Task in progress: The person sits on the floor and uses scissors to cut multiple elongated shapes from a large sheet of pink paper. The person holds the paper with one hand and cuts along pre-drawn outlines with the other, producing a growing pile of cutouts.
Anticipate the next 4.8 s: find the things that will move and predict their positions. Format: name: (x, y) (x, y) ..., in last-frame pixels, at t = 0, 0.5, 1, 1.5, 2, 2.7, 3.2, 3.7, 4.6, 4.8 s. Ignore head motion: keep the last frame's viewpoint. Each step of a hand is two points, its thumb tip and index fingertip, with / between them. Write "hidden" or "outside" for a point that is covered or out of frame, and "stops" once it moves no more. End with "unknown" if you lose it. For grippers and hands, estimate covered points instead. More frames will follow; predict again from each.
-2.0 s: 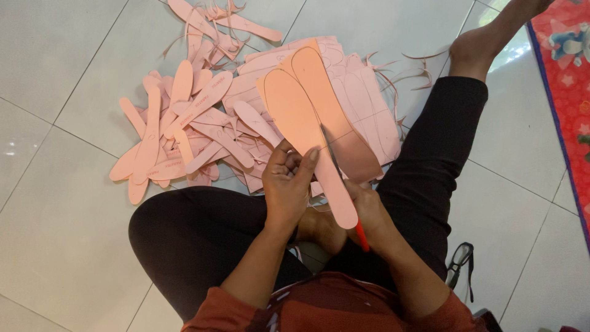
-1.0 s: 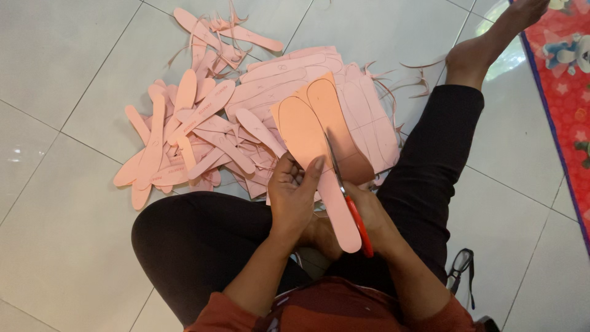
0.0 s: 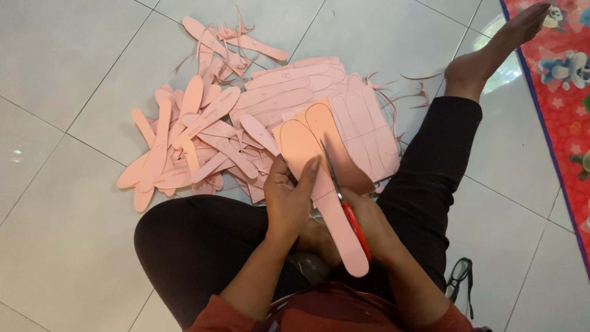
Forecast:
pink rounded paper cutout: (324, 194) (330, 200) (324, 199) (327, 218) (325, 220) (325, 228) (318, 230) (313, 234) (300, 227) (293, 227)
pink outlined paper strip: (337, 150) (347, 151) (344, 152) (348, 156) (349, 157) (355, 159) (354, 163) (357, 170) (355, 172) (353, 176)
left hand: (316, 161)/(314, 156) (324, 164)/(320, 161) (319, 164)/(317, 160) (327, 168)/(323, 157) (327, 169)/(325, 157) (333, 178)/(329, 166) (330, 179)/(329, 169) (331, 186)/(330, 178) (327, 186)/(327, 171) (322, 188)/(323, 174)
right hand: (333, 211)/(335, 206) (337, 209)/(340, 210) (345, 211)/(341, 209) (343, 211)/(339, 204) (343, 210)/(339, 213) (347, 214)/(335, 198) (342, 212)/(335, 204) (343, 212)/(337, 213) (341, 206)/(334, 205) (345, 209)/(341, 214)

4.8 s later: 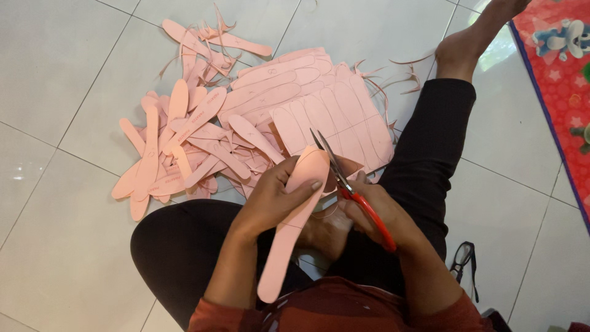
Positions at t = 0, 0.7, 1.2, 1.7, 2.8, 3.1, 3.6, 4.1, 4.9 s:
red-handled scissors: (346, 187) (341, 168) (342, 173) (341, 178) (335, 189) (336, 189) (336, 192) stops
pink rounded paper cutout: (291, 224) (277, 189) (269, 192) (253, 183) (237, 151) (238, 150) (235, 141) (232, 136) (240, 118)
pink outlined paper strip: (348, 168) (353, 153) hidden hidden hidden hidden hidden hidden hidden
left hand: (317, 183)/(318, 168) (314, 161)/(326, 157) (309, 167)/(319, 161) (297, 164)/(305, 161) (313, 160)/(314, 158) (313, 158)/(316, 158) (308, 160)/(310, 164) (304, 161)/(307, 160) (309, 161)/(300, 158)
right hand: (343, 202)/(340, 207) (340, 172)/(322, 187) (343, 178)/(323, 189) (340, 182)/(329, 200) (332, 198)/(319, 195) (332, 198)/(329, 209) (331, 200)/(337, 213) (332, 202)/(342, 216) (336, 201)/(315, 200)

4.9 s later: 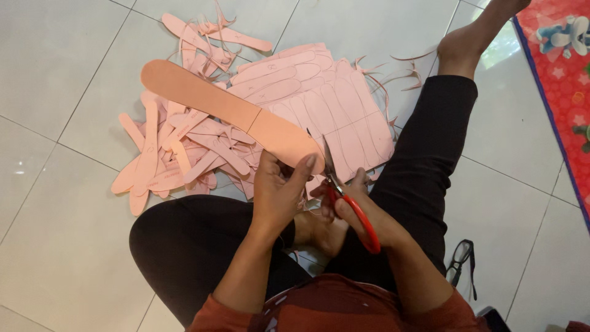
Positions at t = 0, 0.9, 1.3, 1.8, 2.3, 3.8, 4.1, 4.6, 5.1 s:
red-handled scissors: (338, 190) (338, 188) (339, 189) (337, 192) (338, 190) (338, 179) (347, 171) (334, 186) (341, 177)
pink rounded paper cutout: (240, 114) (251, 113) (251, 110) (255, 110) (249, 109) (206, 113) stops
pink outlined paper strip: hidden hidden hidden hidden hidden (346, 167) (321, 108) (292, 124) (294, 109)
left hand: (309, 158)/(300, 154) (315, 159)/(304, 154) (314, 159)/(303, 152) (316, 165)/(305, 155) (311, 159)/(300, 153) (325, 168)/(322, 140) (305, 133)/(299, 125) (296, 152)/(279, 124) (314, 154)/(306, 133)
right hand: (335, 198)/(315, 197) (330, 198)/(333, 201) (332, 199)/(335, 203) (329, 203)/(329, 203) (332, 197)/(339, 209) (329, 190)/(339, 199) (336, 181)/(334, 176) (328, 199)/(333, 203) (333, 188)/(330, 191)

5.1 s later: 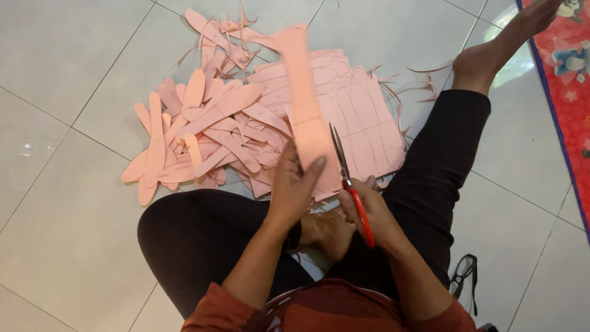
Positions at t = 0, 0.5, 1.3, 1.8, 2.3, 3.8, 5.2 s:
red-handled scissors: (348, 183) (339, 195) (341, 198) (339, 198) (349, 199) (352, 199) (350, 190)
pink outlined paper strip: (308, 113) (290, 108) (291, 109) (288, 115) (313, 128) (322, 147) (330, 173)
left hand: (324, 157)/(317, 137) (306, 158)/(300, 138) (313, 159)/(306, 142) (304, 156)/(293, 134) (325, 172)/(317, 145) (322, 170)/(314, 146) (327, 173)/(315, 147)
right hand: (340, 193)/(336, 196) (331, 211)/(327, 203) (334, 202)/(333, 209) (332, 211)/(331, 210) (346, 210)/(340, 197) (351, 203)/(338, 189) (336, 206)/(335, 195)

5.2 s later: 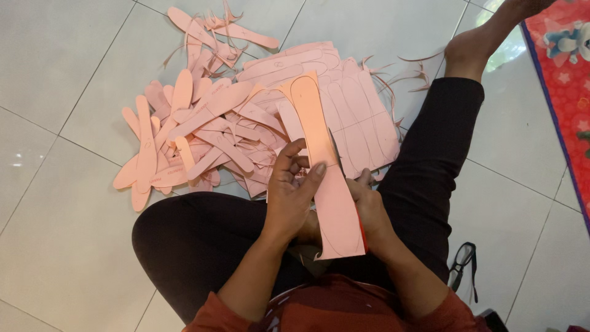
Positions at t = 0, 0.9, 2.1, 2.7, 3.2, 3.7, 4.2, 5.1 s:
red-handled scissors: (347, 184) (342, 198) (340, 191) (342, 192) (348, 191) (344, 188) (348, 188) (360, 173)
pink outlined paper strip: (325, 168) (307, 179) (335, 221) (337, 229) (340, 234) (317, 233) (314, 233) (295, 198)
left hand: (322, 168)/(309, 143) (293, 146)/(293, 139) (321, 169)/(310, 145) (322, 170)/(320, 167) (328, 172)/(327, 169) (318, 169)/(319, 166) (329, 172)/(330, 170) (328, 165)/(332, 140)
right hand: (333, 201)/(332, 190) (332, 209)/(341, 204) (333, 206)/(323, 182) (329, 201)/(326, 183) (337, 198)/(332, 179) (337, 205)/(335, 200) (335, 201)/(329, 182) (349, 182)/(341, 195)

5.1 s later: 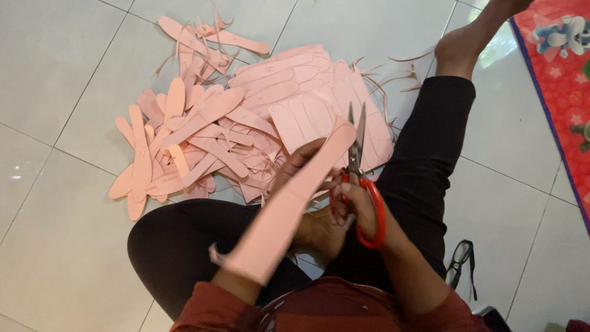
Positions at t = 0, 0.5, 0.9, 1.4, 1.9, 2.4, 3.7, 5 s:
red-handled scissors: (356, 174) (348, 178) (347, 179) (341, 183) (335, 187) (334, 188) (336, 192) (336, 195)
pink outlined paper strip: (291, 201) (276, 205) (268, 205) (242, 192) (231, 182) (233, 163) (232, 140) (253, 87)
left hand: (323, 167)/(326, 142) (320, 168)/(321, 147) (315, 171)/(312, 150) (296, 166)/(297, 142) (284, 162)/(285, 141) (310, 158)/(314, 160) (304, 162)/(298, 158) (307, 162)/(287, 134)
right hand: (345, 184)/(338, 197) (344, 185)/(325, 185) (357, 188)/(319, 189) (348, 191)/(326, 202) (341, 196)/(337, 217) (330, 205)/(311, 188) (337, 206)/(339, 216) (329, 206)/(335, 211)

